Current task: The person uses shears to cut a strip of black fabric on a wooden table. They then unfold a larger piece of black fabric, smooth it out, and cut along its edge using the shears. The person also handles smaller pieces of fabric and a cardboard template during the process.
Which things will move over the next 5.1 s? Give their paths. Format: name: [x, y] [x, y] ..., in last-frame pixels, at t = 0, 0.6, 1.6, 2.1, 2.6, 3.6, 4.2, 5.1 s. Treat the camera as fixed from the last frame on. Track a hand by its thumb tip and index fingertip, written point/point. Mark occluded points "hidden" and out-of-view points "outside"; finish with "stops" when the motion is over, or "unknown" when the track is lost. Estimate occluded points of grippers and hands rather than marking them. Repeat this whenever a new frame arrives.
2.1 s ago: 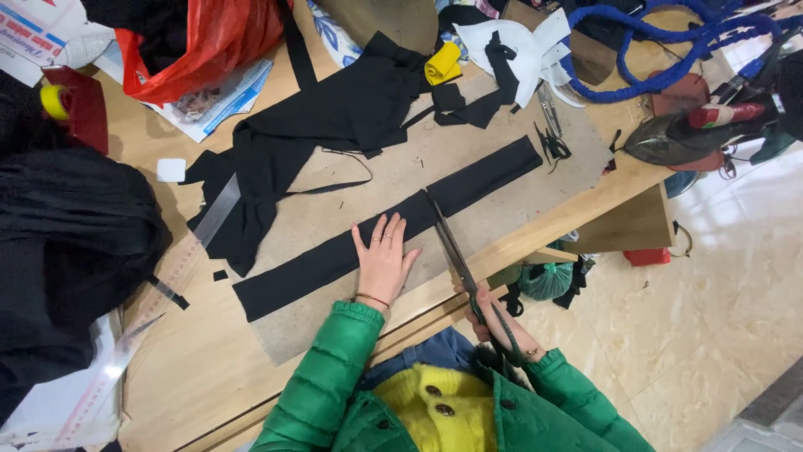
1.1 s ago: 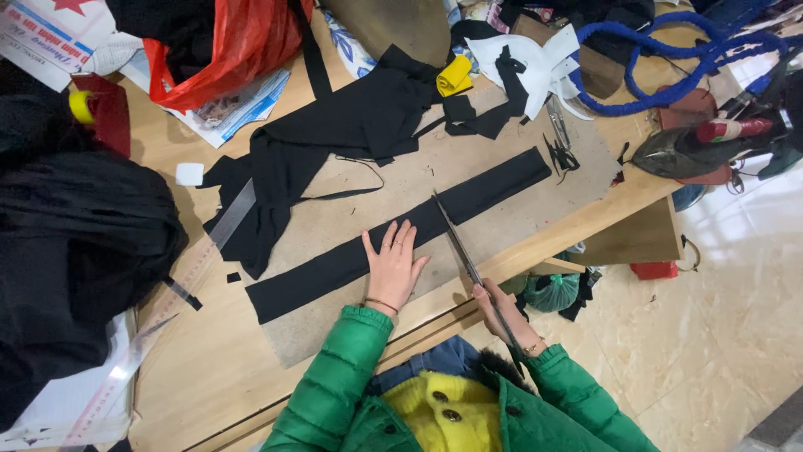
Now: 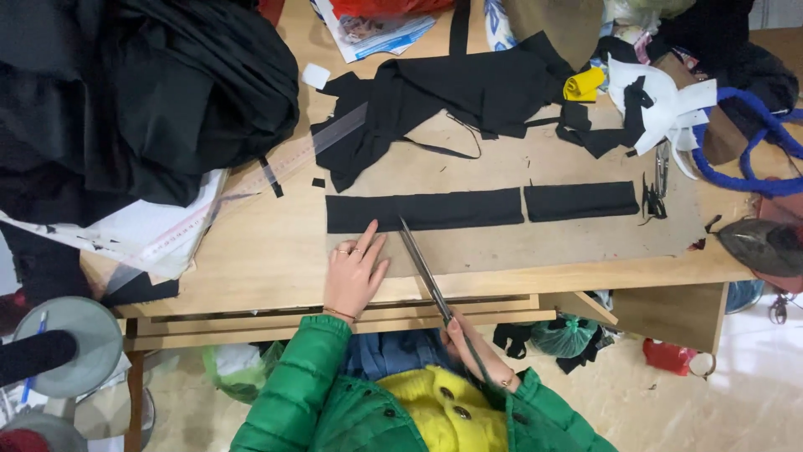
large metal shears: [439, 301] [430, 299] [421, 284] [466, 273] [600, 240] [680, 182] [673, 172] [667, 172]
longer black fabric strip: [458, 210] [458, 210] [458, 210] [458, 210] [458, 210] [541, 195] [539, 205] [161, 221]
shorter black fabric strip: [581, 201] [581, 201] [581, 201] [581, 201] [581, 201] [581, 201] [585, 213] [184, 222]
small square black fabric offcut: [358, 213] [358, 213] [358, 213] [294, 211] [266, 211] stops
left hand: [387, 259]/[384, 236] [386, 260]/[377, 235] [386, 261]/[377, 238] [318, 240]/[284, 220] [427, 242]/[419, 228] [549, 194]/[564, 176] [553, 216]/[569, 193] [201, 240]/[116, 239]
right hand: [449, 323]/[438, 327] [440, 320]/[421, 304] [428, 294]/[414, 307] [474, 303]/[451, 286] [580, 262]/[584, 252] [651, 205]/[673, 194] [659, 199]/[674, 181] [650, 175]/[667, 150]

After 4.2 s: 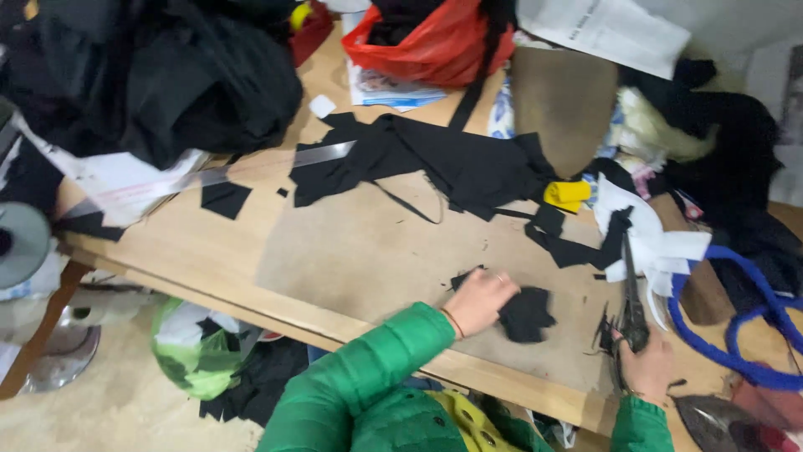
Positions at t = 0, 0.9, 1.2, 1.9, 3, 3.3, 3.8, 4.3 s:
large metal shears: [630, 308] [614, 304] stops
large irregular black fabric piece: [433, 157] [433, 157] [433, 157] [433, 192] [468, 242] [473, 265] [470, 277] [461, 283]
longer black fabric strip: [483, 289] [133, 172] [133, 175] [133, 175] hidden hidden hidden hidden
shorter black fabric strip: [527, 314] [154, 180] [154, 183] [154, 183] hidden hidden hidden hidden
clear plastic ruler: [213, 177] [213, 177] [213, 177] [262, 166] [253, 151] stops
left hand: [492, 305]/[514, 288] [159, 200]/[83, 171] [314, 201]/[299, 172] [302, 177]/[288, 161] [395, 226]/[398, 225] [421, 278]/[420, 281] [358, 280]/[367, 263] [291, 248]/[303, 236]
right hand: [616, 332]/[640, 320] [612, 303]/[639, 285] [488, 220]/[494, 204] [566, 214]/[570, 207] [573, 305]/[574, 298] [445, 305]/[458, 265] [514, 302]/[505, 288] [510, 346]/[510, 326]

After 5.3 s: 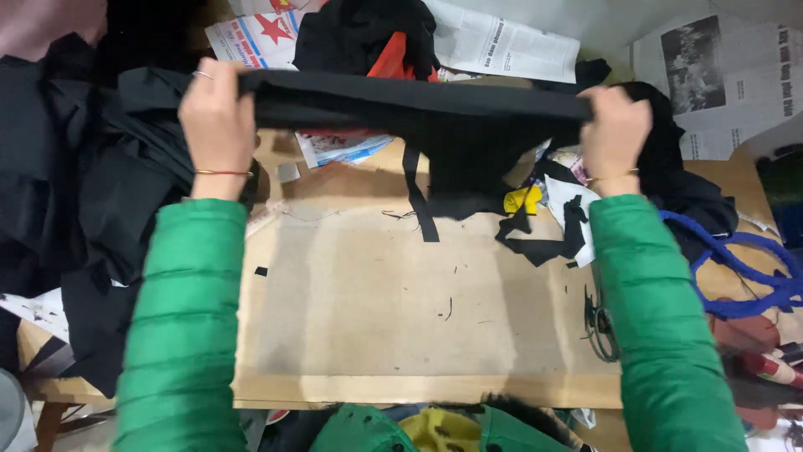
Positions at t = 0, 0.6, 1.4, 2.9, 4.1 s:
large irregular black fabric piece: [439, 113] [426, 202] [380, 230] [414, 263] [410, 261]
left hand: [242, 102]/[245, 78] [191, 194]/[194, 190] [201, 282]/[198, 277] [236, 269]/[233, 269] [240, 315]/[229, 308]
right hand: [600, 125]/[580, 102] [617, 228]/[619, 234] [484, 266]/[489, 268] [554, 268]/[563, 270] [544, 307]/[542, 303]

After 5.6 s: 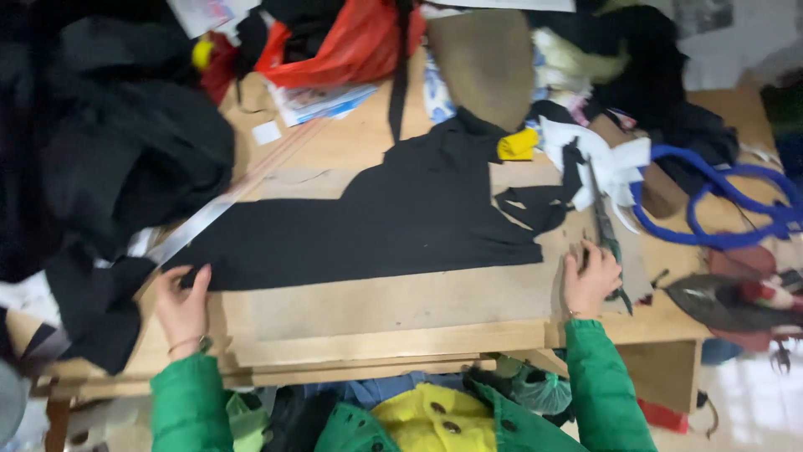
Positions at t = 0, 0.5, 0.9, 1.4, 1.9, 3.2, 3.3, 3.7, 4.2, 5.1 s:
large metal shears: [606, 229] [608, 218] [614, 197] [623, 197] stops
large irregular black fabric piece: [401, 226] [383, 231] [370, 231] [374, 223] [376, 227] [400, 229] [401, 228] [433, 113] [429, 230] [435, 243]
bunch of thin black fabric trimmings: [587, 255] [587, 255] [587, 255] [590, 247] [630, 268] stops
left hand: [202, 269]/[187, 268] [195, 281]/[178, 274] [208, 293]/[170, 285] [216, 293]/[183, 293] [198, 280]/[173, 288] [193, 275]/[173, 266] [197, 250]/[175, 237] [196, 165]/[199, 152] [259, 281]/[265, 273] [286, 298]/[287, 285]
right hand: [569, 252]/[584, 241] [591, 242]/[618, 227] [610, 221]/[636, 203] [576, 257]/[577, 237] [568, 220]/[572, 206] [548, 243]/[558, 244] [550, 221]/[558, 214] [636, 120]/[649, 112] [592, 261]/[598, 257] [597, 275]/[585, 261]

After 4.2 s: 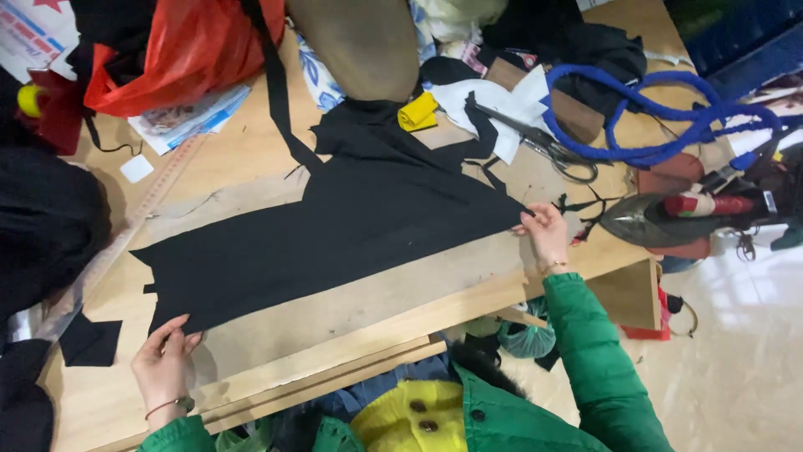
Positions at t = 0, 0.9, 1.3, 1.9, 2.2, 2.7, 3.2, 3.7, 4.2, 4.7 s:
left hand: [177, 326]/[182, 316] [206, 338]/[203, 325] [387, 301]/[379, 279] [442, 285]/[438, 258] [441, 286]/[432, 251] [385, 303]/[347, 271] [213, 345]/[185, 346] [236, 347]/[211, 342] [215, 346]/[190, 350] [388, 287]/[374, 262]
right hand: [521, 212]/[527, 206] [529, 225]/[514, 214] [521, 222]/[517, 225] [480, 200]/[485, 194] [530, 191]/[535, 179] [502, 192]/[508, 183] [390, 227]/[385, 210] [363, 249]/[360, 226] [400, 245]/[400, 221] [463, 264]/[465, 241]

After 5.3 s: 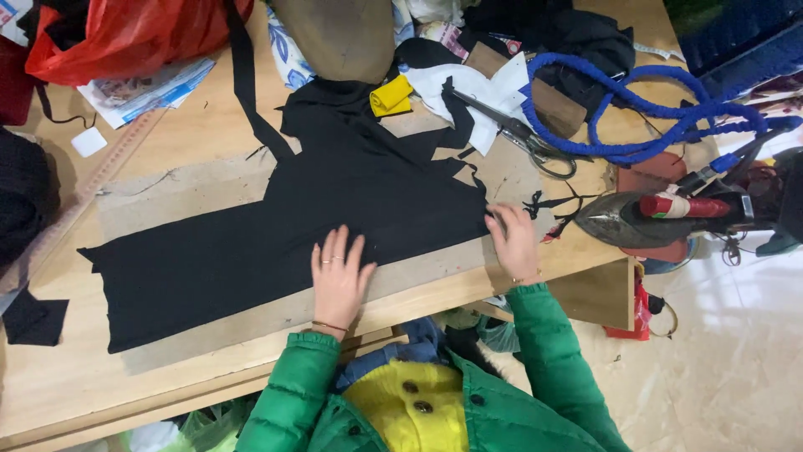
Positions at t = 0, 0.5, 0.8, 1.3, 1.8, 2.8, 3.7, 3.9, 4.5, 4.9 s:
large irregular black fabric piece: [314, 216] [317, 219] [320, 220] [317, 221] [317, 218] [317, 218] [314, 209] [310, 214] [332, 217] [325, 216]
left hand: [375, 265]/[362, 238] [384, 272]/[375, 242] [294, 262]/[284, 251] [280, 257]/[274, 258] [321, 266]/[305, 243] [253, 303]/[220, 278] [140, 311]/[124, 317] [127, 314]/[102, 314] [128, 281]/[116, 286] [117, 280]/[107, 288]
right hand: [485, 216]/[486, 208] [445, 172]/[447, 156] [450, 175]/[442, 162] [424, 216]/[427, 211] [445, 209]/[440, 199] [428, 213]/[422, 208] [270, 257]/[274, 254] [268, 261]/[267, 251] [323, 223]/[308, 219] [325, 220]/[318, 203]

